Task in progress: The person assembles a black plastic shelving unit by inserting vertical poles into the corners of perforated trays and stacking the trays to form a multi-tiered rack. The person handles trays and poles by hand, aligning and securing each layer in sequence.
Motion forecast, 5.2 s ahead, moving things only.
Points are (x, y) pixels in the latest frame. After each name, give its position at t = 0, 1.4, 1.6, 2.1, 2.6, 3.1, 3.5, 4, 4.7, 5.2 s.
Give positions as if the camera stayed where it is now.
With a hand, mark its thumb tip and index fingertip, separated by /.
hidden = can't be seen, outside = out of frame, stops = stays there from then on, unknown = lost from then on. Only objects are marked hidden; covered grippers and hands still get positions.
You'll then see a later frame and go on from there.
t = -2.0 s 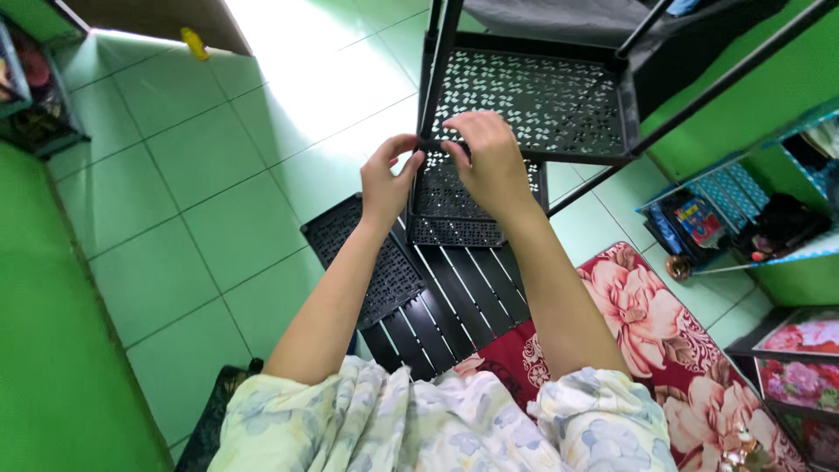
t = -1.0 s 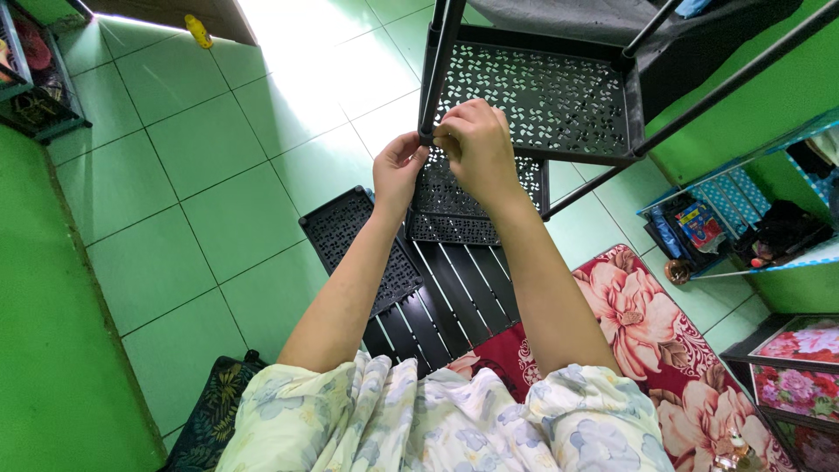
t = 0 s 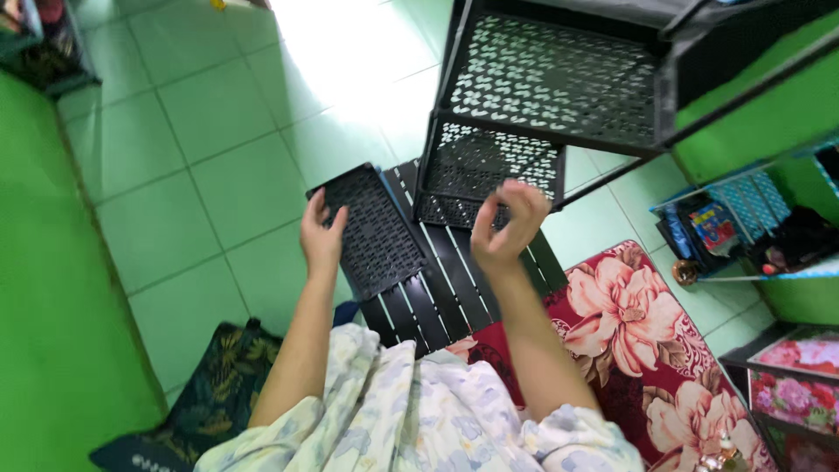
black perforated plastic tray: (368, 231) (364, 205) (320, 219) (307, 195) (305, 201) (317, 209) (321, 210) (324, 217) (310, 206) (318, 208)
left hand: (348, 208)/(322, 189) (326, 271)/(320, 260) (305, 252)/(302, 239) (300, 246)/(268, 236) (304, 251)/(270, 242) (310, 246)/(283, 242) (310, 249)/(281, 245) (317, 254)/(289, 252) (304, 248)/(277, 246) (312, 249)/(284, 249)
right hand: (495, 199)/(504, 189) (414, 253)/(415, 254) (400, 262)/(400, 258) (415, 224)/(431, 218) (409, 220)/(421, 214) (405, 227)/(426, 225) (406, 240)/(432, 232) (413, 243)/(431, 228) (395, 254)/(415, 248) (374, 261)/(381, 223)

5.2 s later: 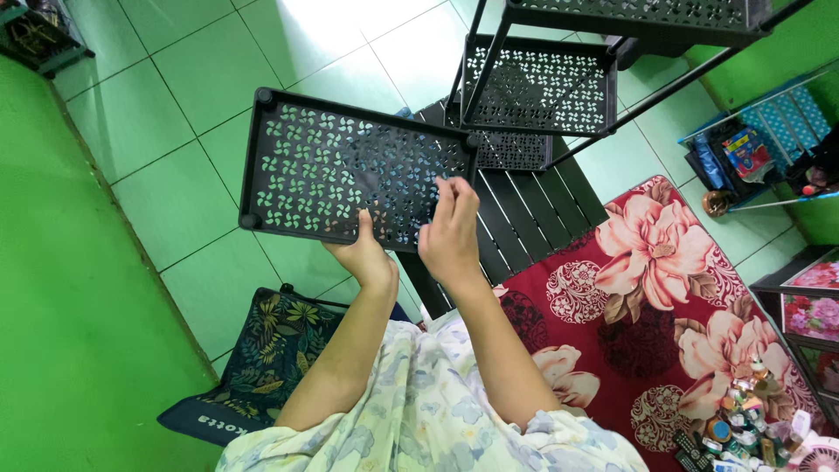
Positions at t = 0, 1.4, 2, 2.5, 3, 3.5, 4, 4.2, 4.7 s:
black perforated plastic tray: (358, 172) (273, 239) (325, 169) (440, 190) (479, 194) (518, 167) (560, 146) (701, 3) outside
left hand: (363, 214)/(332, 215) (281, 271)/(249, 275) (310, 206)/(292, 197) (307, 206)/(344, 194) (357, 235)/(371, 203) (381, 240)/(388, 194) (383, 241)/(392, 183) (386, 171)/(395, 90) outside
right hand: (435, 222)/(445, 182) (424, 180)/(420, 183) (421, 225)/(429, 199) (541, 255)/(554, 221) (594, 248)/(611, 214) (625, 233)/(642, 224) (639, 242)/(643, 240) (791, 178)/(783, 191) outside

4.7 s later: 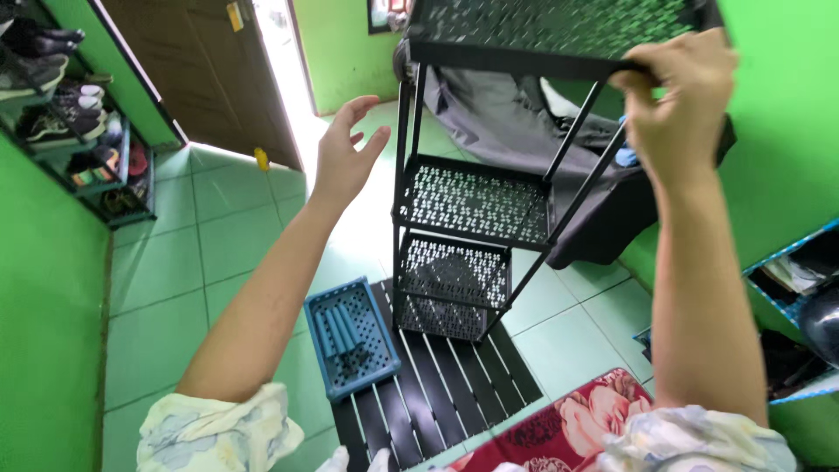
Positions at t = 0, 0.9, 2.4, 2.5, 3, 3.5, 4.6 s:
black perforated plastic tray: (557, 20) (532, 47) (517, 55) stops
left hand: (385, 130)/(372, 101) (414, 99)/(412, 88) (419, 92)/(377, 46) (426, 93)/(401, 51) (409, 73)/(407, 63) stops
right hand: (626, 85)/(630, 74) (579, 99)/(589, 91) (571, 107)/(581, 95) (568, 106)/(578, 94) (633, 146)/(680, 106) (625, 116)/(679, 81) (617, 118)/(656, 82)

